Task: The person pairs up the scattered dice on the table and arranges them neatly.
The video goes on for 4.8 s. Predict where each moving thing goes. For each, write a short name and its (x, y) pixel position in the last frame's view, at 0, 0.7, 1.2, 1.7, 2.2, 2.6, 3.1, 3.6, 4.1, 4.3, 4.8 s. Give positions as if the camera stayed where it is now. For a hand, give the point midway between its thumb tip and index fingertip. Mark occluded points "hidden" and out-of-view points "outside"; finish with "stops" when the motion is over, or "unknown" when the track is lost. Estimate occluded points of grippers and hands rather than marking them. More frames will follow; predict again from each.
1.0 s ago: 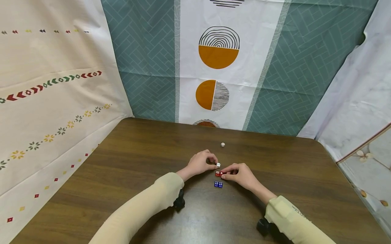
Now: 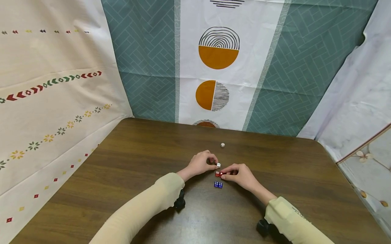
white die: (222, 145) (222, 145) (222, 145) (222, 145) (222, 145) (222, 145) (223, 145) (224, 150) (225, 155) (225, 157) (224, 161)
right hand: (220, 176) (220, 176) (220, 176) (223, 171) (226, 148) (223, 142) (221, 146) (222, 151) (223, 156) (223, 157) (223, 163)

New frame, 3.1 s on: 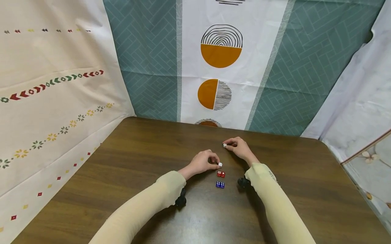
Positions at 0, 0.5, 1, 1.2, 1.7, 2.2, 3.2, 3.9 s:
white die: (225, 145) (226, 150) (227, 155) (227, 156) (226, 161) (224, 165) stops
right hand: (223, 145) (224, 151) (225, 155) (225, 157) (225, 162) (223, 167) stops

